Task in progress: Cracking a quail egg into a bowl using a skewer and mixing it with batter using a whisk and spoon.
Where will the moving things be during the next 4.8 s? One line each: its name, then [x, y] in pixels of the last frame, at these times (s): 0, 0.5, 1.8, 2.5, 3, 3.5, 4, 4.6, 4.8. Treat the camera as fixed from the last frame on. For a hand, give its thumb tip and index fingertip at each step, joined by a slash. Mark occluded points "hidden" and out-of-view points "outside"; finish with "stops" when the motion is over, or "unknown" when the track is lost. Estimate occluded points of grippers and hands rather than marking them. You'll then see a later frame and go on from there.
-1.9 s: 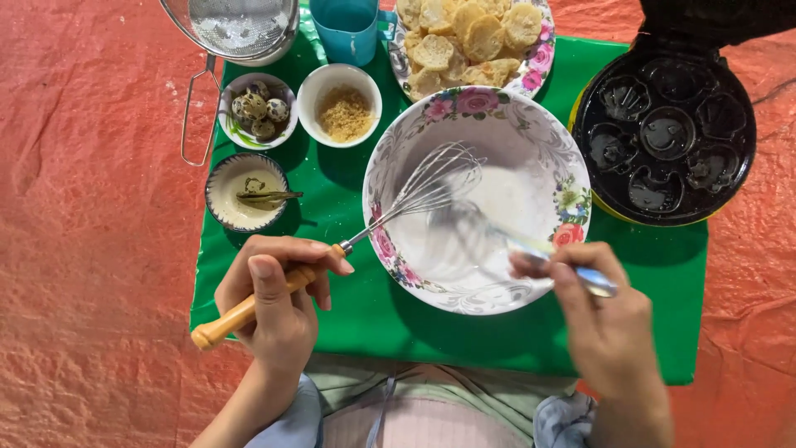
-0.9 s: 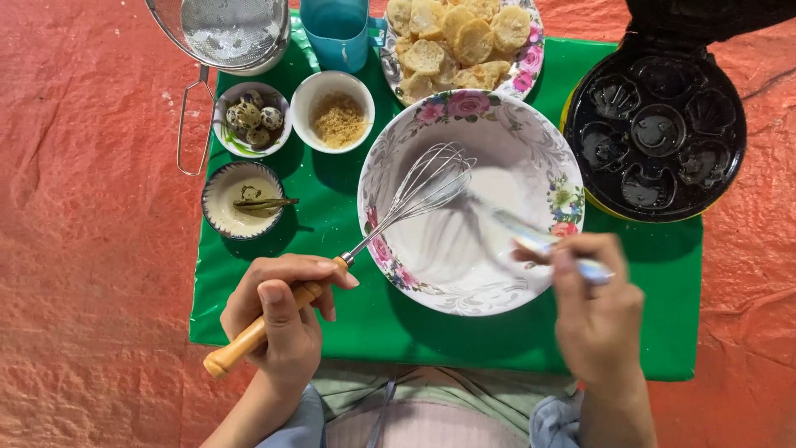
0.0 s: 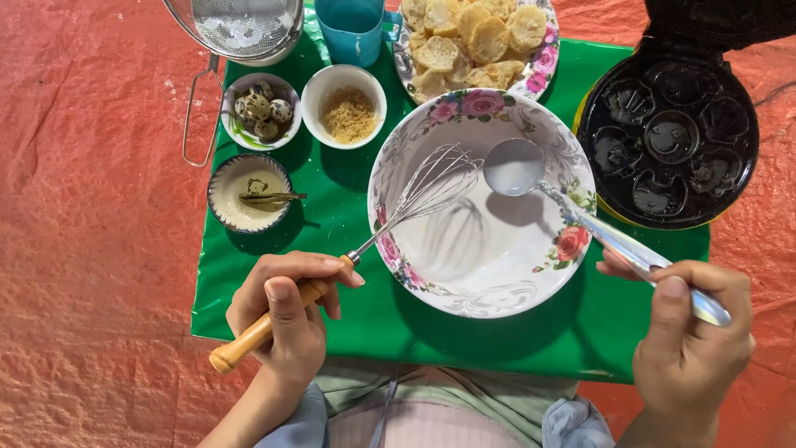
wire whisk with wooden handle: [356, 254] [352, 253] [345, 252] [345, 252] [352, 250] [448, 256] [533, 262] [547, 263] [548, 261]
small metal ladle: [595, 227] [559, 258] [574, 226] [574, 219] [575, 217] [541, 229] [529, 238] stops
left hand: [272, 283]/[326, 274] [269, 282]/[323, 273] [259, 282]/[316, 276] [259, 281]/[315, 275] [270, 280]/[325, 272] [440, 317]/[450, 283] [586, 353]/[583, 311] [528, 289]/[526, 271] [540, 291]/[534, 271]
right hand: [675, 275]/[663, 276] [638, 295]/[630, 293] [634, 285]/[632, 277] [624, 287]/[622, 278] [631, 277]/[630, 268] [552, 282]/[576, 260] [551, 307]/[550, 260] [541, 279]/[566, 262] [538, 278]/[562, 261]

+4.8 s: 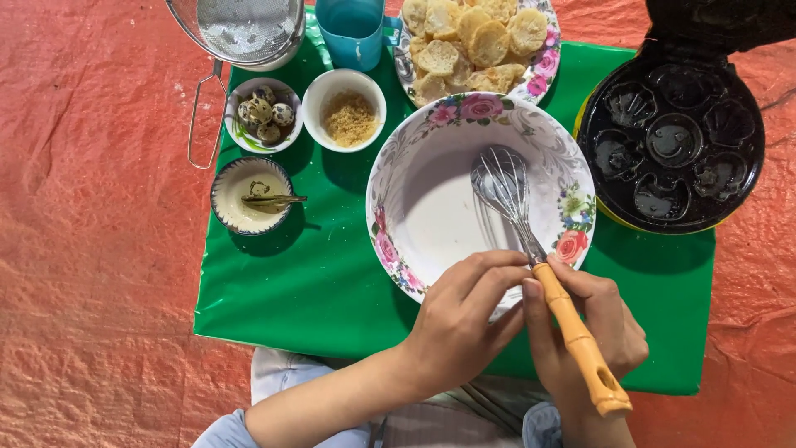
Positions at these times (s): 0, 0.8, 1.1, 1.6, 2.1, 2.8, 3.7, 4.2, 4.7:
wire whisk with wooden handle: [541, 265] [593, 249] [630, 267] [630, 271] [602, 258] [524, 253] [519, 254] [519, 256] [530, 250]
small metal ladle: [519, 236] [495, 219] [461, 213] [415, 219] [402, 218] [378, 231] [381, 242] [408, 297] [407, 253]
left hand: [531, 294]/[525, 274] [500, 273]/[507, 263] [463, 259]/[462, 238] [401, 265]/[407, 237] [395, 268]/[406, 241] [358, 283]/[365, 247] [391, 317]/[399, 271] [386, 339]/[411, 299] [354, 270]/[381, 247]
right hand: [531, 282]/[556, 265] [618, 258]/[603, 240] [665, 279]/[655, 272] [673, 280]/[660, 276] [630, 253]/[618, 248] [541, 266]/[542, 263] [530, 279]/[538, 277] [530, 279]/[537, 277] [544, 264]/[544, 271]

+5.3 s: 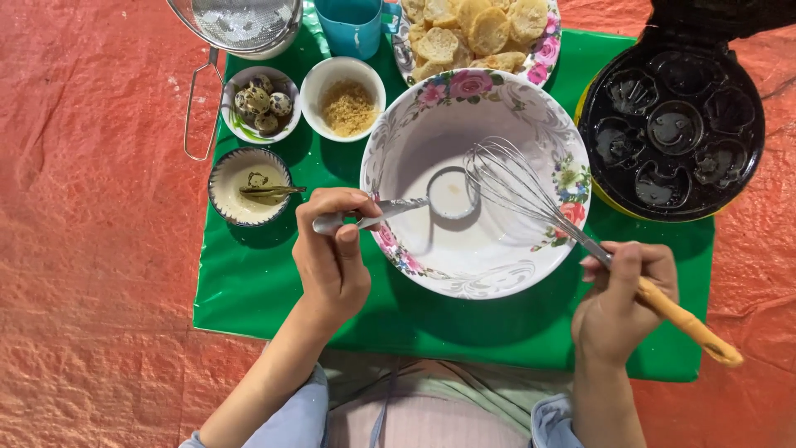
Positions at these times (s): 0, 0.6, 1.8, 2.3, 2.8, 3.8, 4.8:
wire whisk with wooden handle: [592, 246] [584, 245] [579, 241] [575, 241] [571, 244] [586, 238] [595, 193]
small metal ladle: [396, 208] [404, 203] [428, 193] [423, 193] [426, 198] [429, 189] [425, 178]
left hand: [344, 229]/[357, 206] [366, 228]/[376, 204] [394, 226]/[403, 206] [387, 222]/[393, 208] [386, 224]/[394, 213] [396, 223]/[403, 212] [395, 214]/[401, 204]
right hand: [627, 243]/[612, 255] [698, 285]/[694, 265] [681, 307]/[690, 295] [683, 304]/[682, 301] [659, 317]/[668, 303] [683, 301]/[690, 294] [718, 254]/[718, 215]

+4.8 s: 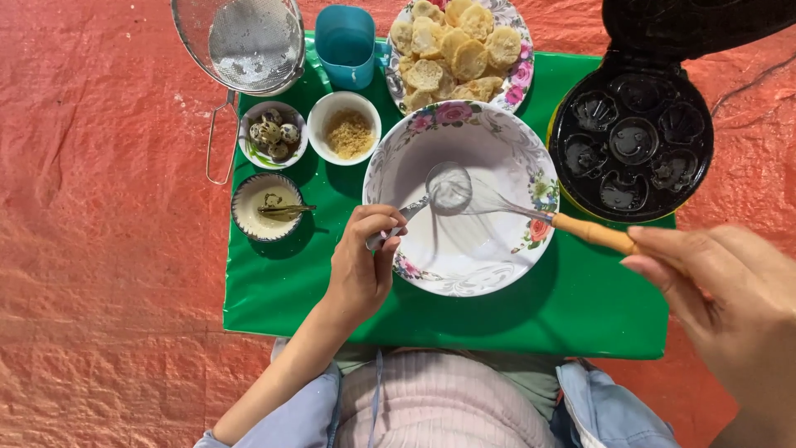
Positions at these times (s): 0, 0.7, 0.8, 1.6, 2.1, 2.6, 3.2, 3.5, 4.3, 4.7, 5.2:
wire whisk with wooden handle: [545, 217] [539, 215] [532, 216] [532, 226] [546, 223] [552, 224] [536, 241] [540, 244] [580, 248] [592, 251] [541, 235]
small metal ladle: [413, 209] [412, 207] [413, 207] [414, 207] [414, 208] [415, 206] [418, 206] [421, 206] [426, 204] [442, 221] [460, 263]
left hand: [391, 239]/[395, 229] [390, 239]/[392, 227] [390, 239]/[392, 227] [389, 241]/[394, 229] [389, 239]/[394, 227] [389, 239]/[394, 227] [390, 235]/[397, 219] [399, 236]/[404, 225] [408, 251]/[414, 250] [433, 283]/[444, 291] [466, 305]/[470, 299]
right hand: [631, 263]/[631, 234] [625, 269]/[615, 237] [627, 272]/[616, 240] [627, 281]/[621, 255] [629, 273]/[641, 248] [634, 265]/[649, 249] [594, 286]/[607, 295] [606, 282]/[596, 309] [653, 297]/[635, 321] [663, 302]/[645, 324] [591, 273]/[605, 279]

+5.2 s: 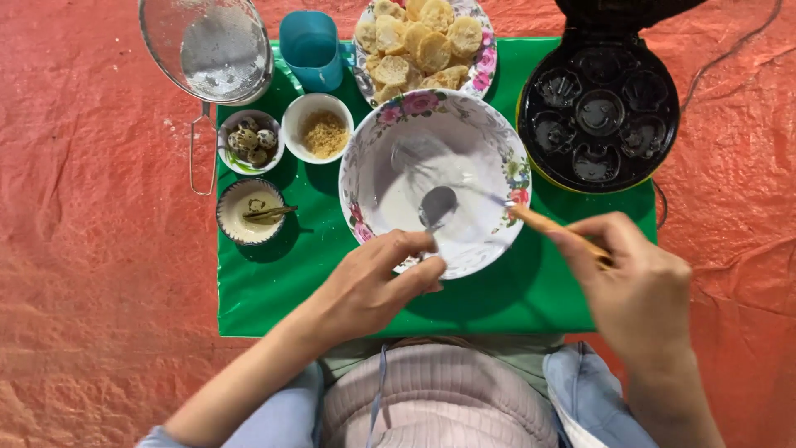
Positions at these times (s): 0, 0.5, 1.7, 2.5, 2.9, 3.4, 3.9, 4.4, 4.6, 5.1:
wire whisk with wooden handle: [507, 204] [422, 212] [304, 190] [300, 190] [309, 195] [305, 206] [283, 204] [296, 212] [297, 209] [305, 199]
small metal ladle: [427, 236] [432, 202] [517, 197] [474, 169] [473, 171] [474, 205] [521, 212] [503, 174] [507, 208] [502, 178]
left hand: [437, 277]/[439, 269] [440, 241]/[439, 219] [276, 191]/[295, 197] [269, 206]/[292, 200] [278, 214]/[301, 207] [268, 221]/[292, 213] [251, 222]/[276, 213] [244, 240]/[275, 219] [253, 240]/[280, 218] [268, 230]/[293, 211]
right hand: [557, 235]/[572, 241] [461, 251]/[452, 208] [537, 194]/[539, 196] [508, 166]/[497, 183] [512, 164]/[503, 183] [522, 181]/[516, 205] [540, 180]/[528, 203] [538, 164]/[527, 189] [543, 174]/[532, 199] [549, 170]/[534, 197]

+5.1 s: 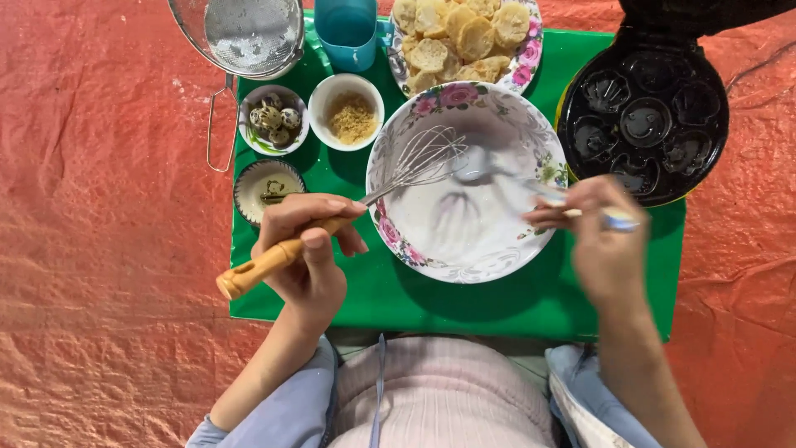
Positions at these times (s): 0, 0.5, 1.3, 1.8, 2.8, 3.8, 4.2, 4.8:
wire whisk with wooden handle: [352, 209] [355, 223] [370, 225] [364, 220] [364, 196] [381, 183] [380, 175] [380, 171]
small metal ladle: [541, 190] [500, 217] [501, 205] [528, 231] [544, 213] [564, 214] [567, 217] [556, 217]
left hand: [315, 242]/[336, 218] [330, 258]/[349, 231] [346, 261]/[362, 234] [340, 251]/[354, 231] [348, 205]/[331, 196] [375, 186]/[370, 165] [376, 176]/[373, 155] [383, 163]/[381, 148]
right hand: [594, 188]/[572, 214] [560, 195]/[545, 223] [548, 201]/[534, 216] [565, 213]/[553, 234] [597, 237]/[578, 250] [616, 235]/[597, 249] [620, 238]/[600, 252] [599, 243]/[579, 257]

